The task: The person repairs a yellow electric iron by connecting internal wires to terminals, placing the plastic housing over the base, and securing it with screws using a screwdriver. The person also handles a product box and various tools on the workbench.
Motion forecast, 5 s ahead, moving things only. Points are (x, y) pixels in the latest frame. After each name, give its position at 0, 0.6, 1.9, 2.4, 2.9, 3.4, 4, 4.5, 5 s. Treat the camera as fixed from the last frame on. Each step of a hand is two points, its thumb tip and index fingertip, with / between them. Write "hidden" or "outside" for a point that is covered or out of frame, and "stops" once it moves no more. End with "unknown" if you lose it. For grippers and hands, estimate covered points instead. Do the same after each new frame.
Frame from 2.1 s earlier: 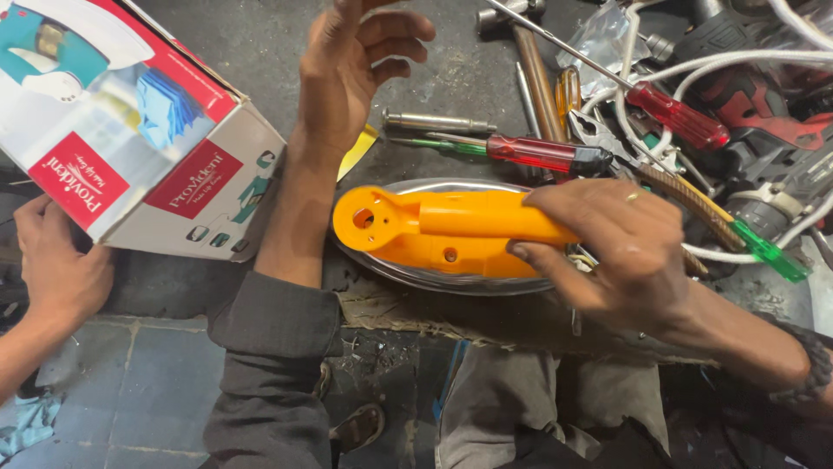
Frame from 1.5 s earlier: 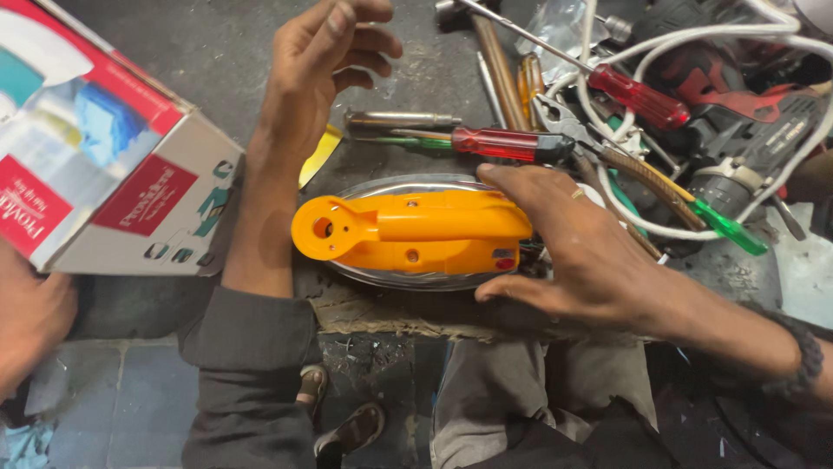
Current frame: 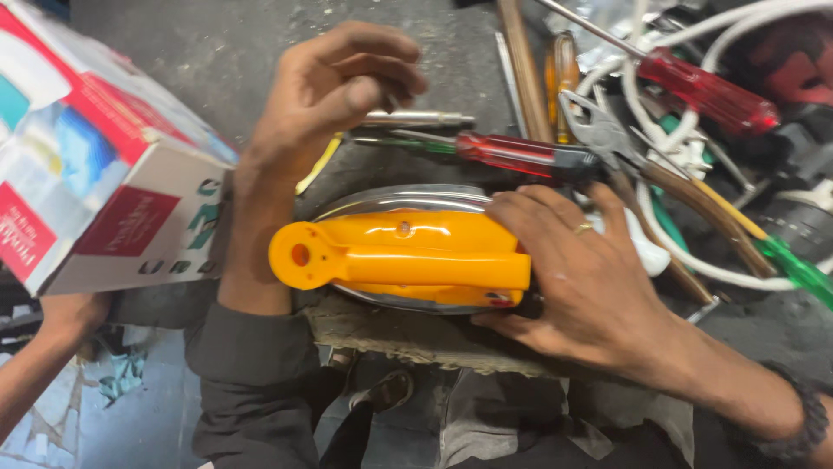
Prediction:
yellow-orange iron housing with chrome rim: (410, 250) (423, 259) (424, 258) (423, 256) (414, 252) (413, 235) (422, 230) (419, 234) (414, 245)
left hand: (370, 101)/(401, 63) (341, 125)/(383, 94) (356, 139)/(397, 94) (354, 152)/(399, 88) (364, 142)/(409, 76) (370, 115)/(403, 68) (385, 122)/(411, 80) (394, 128)/(417, 76) (401, 138)/(423, 88)
right hand: (486, 322)/(499, 206) (478, 331)/(486, 217) (488, 332)/(490, 211) (495, 332)/(493, 205) (488, 325)/(498, 202) (488, 315)/(507, 194) (495, 310)/(510, 193) (493, 315)/(506, 188) (489, 318)/(487, 203)

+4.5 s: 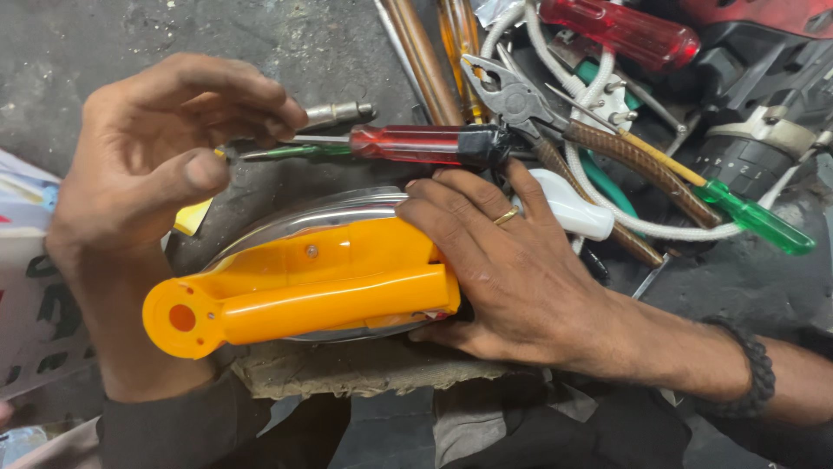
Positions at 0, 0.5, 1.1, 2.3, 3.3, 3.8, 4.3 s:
yellow-orange iron housing with chrome rim: (316, 276) (321, 282) (328, 291) (314, 296) (330, 293) (324, 295) (318, 291)
left hand: (230, 174)/(260, 95) (255, 177)/(276, 106) (210, 204)/(239, 124) (260, 364)/(183, 266) (269, 325)/(220, 255) (254, 327)/(210, 254) (259, 332)/(200, 253)
right hand: (422, 345)/(404, 207) (421, 345)/(391, 224) (414, 359)/(383, 234) (424, 354)/(392, 229) (455, 187)/(461, 165) (437, 201)/(437, 132) (468, 313)/(413, 218)

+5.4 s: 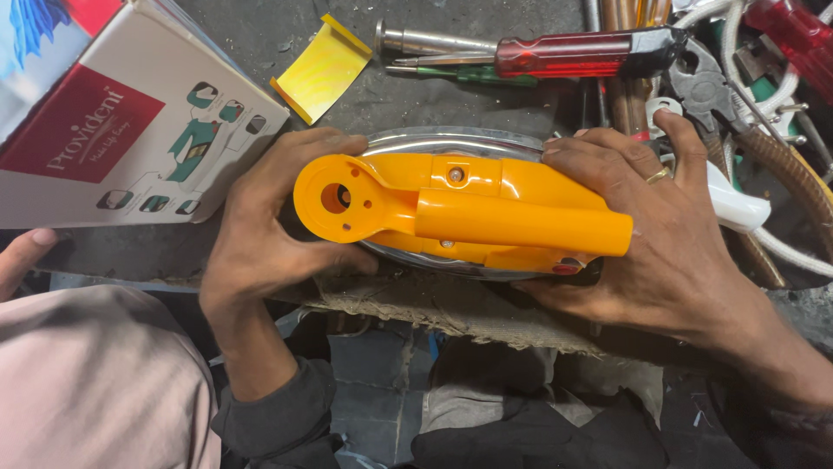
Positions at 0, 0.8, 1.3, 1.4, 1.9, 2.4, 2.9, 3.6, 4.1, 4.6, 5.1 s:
yellow-orange iron housing with chrome rim: (462, 208) (459, 209) (448, 202) (456, 198) (421, 218) stops
red screwdriver with black-taped handle: (560, 55) (560, 55) (560, 55) (560, 55) (560, 55) outside (795, 351) (576, 265) (566, 269) (536, 246) (469, 288)
left hand: (370, 269)/(351, 148) (370, 257)/(354, 146) (330, 223)/(329, 141) (319, 223)/(318, 139) unknown
right hand: (531, 296)/(544, 166) (530, 296)/(546, 164) (530, 293)/(559, 145) (538, 312)/(580, 138) (673, 84)/outside (677, 20)/outside (636, 392)/(608, 249) (547, 305)/(558, 203) (570, 321)/(593, 200) (515, 295)/(561, 175) unknown

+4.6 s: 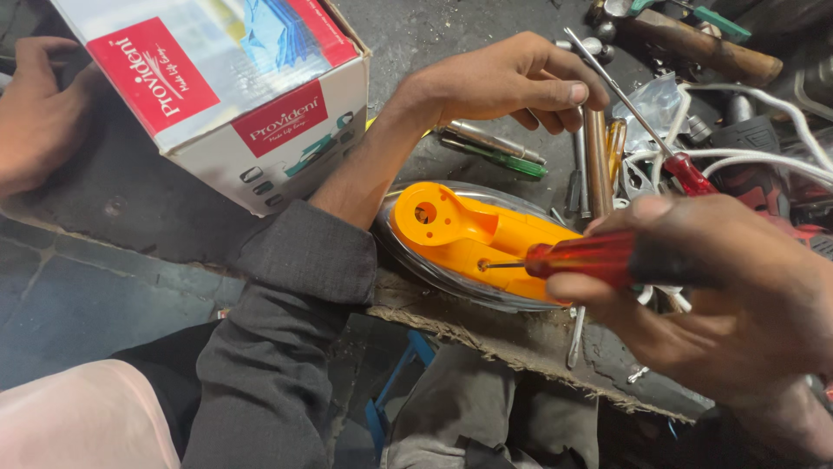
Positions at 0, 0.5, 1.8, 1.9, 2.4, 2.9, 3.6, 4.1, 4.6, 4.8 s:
red screwdriver with black-taped handle: (588, 258) (579, 262) (585, 268) (572, 277) (588, 275) (568, 267) (609, 270) (593, 276) (569, 287) (599, 283)
left hand: (586, 98)/(603, 101) (586, 101)/(600, 109) (584, 109)/(601, 113) (586, 108)/(603, 112) (583, 112)/(598, 114) (587, 112)/(605, 114) (584, 112)/(600, 116) (583, 117)/(601, 122) (583, 117)/(601, 119) (589, 111)/(606, 117)
right hand: (579, 281)/(649, 200) (548, 288)/(604, 178) (571, 296)/(608, 213) (576, 306)/(600, 216) (564, 300)/(590, 191) (578, 308)/(607, 233) (587, 282)/(599, 208) (554, 285)/(582, 177) (571, 326)/(600, 247) (588, 318)/(618, 228)

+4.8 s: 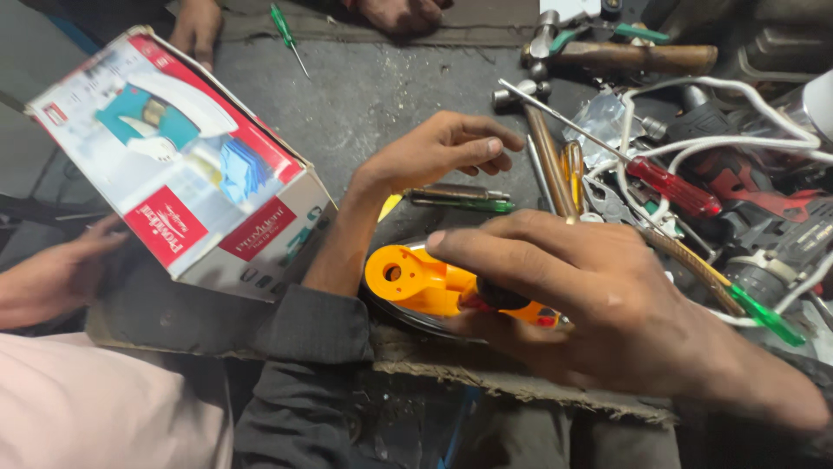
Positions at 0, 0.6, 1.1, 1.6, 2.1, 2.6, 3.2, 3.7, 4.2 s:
red screwdriver with black-taped handle: (484, 296) (471, 293) (482, 294) (475, 307) (491, 293) (496, 301) (503, 311) (486, 296) (475, 306)
left hand: (496, 148)/(519, 145) (496, 145)/(518, 141) (496, 147)/(516, 145) (497, 151)/(516, 147) (497, 149)/(515, 144) (498, 147)/(515, 143) (490, 152)/(506, 148) (472, 125)/(499, 126) (465, 113)/(499, 112)
right hand: (493, 326)/(467, 254) (458, 318)/(412, 223) (497, 338)/(451, 269) (500, 327)/(431, 257) (515, 312)/(442, 256) (497, 325)/(443, 274) (527, 313)/(493, 286) (490, 313)/(453, 265) (492, 313)/(454, 272)

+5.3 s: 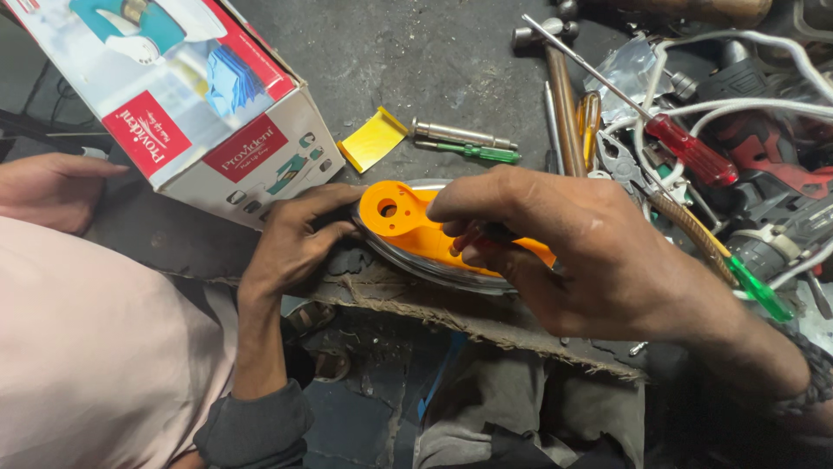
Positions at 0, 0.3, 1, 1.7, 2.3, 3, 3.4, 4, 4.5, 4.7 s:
yellow-orange iron housing with chrome rim: (436, 237) (434, 237) (437, 195) (439, 198) (406, 201) (447, 215) stops
red screwdriver with black-taped handle: (479, 234) (476, 234) (479, 221) (481, 207) (481, 218) (481, 232) (499, 241) (581, 186) (555, 118) (571, 115)
left hand: (353, 233)/(362, 191) (348, 236)/(363, 180) (354, 229)/(366, 192) (345, 237)/(361, 196) (348, 236)/(352, 194) (389, 70)/(406, 43) (426, 24)/(436, 6) (416, 30)/(425, 15) (439, 38)/(430, 46) (434, 41)/(427, 52)
right hand: (484, 256)/(446, 204) (485, 250)/(450, 201) (474, 266)/(427, 195) (495, 269)/(454, 215) (482, 282)/(437, 208) (441, 239)/(414, 167) (544, 264)/(470, 213) (568, 192)/(593, 101) (539, 128)/(570, 44) (546, 137)/(553, 96)

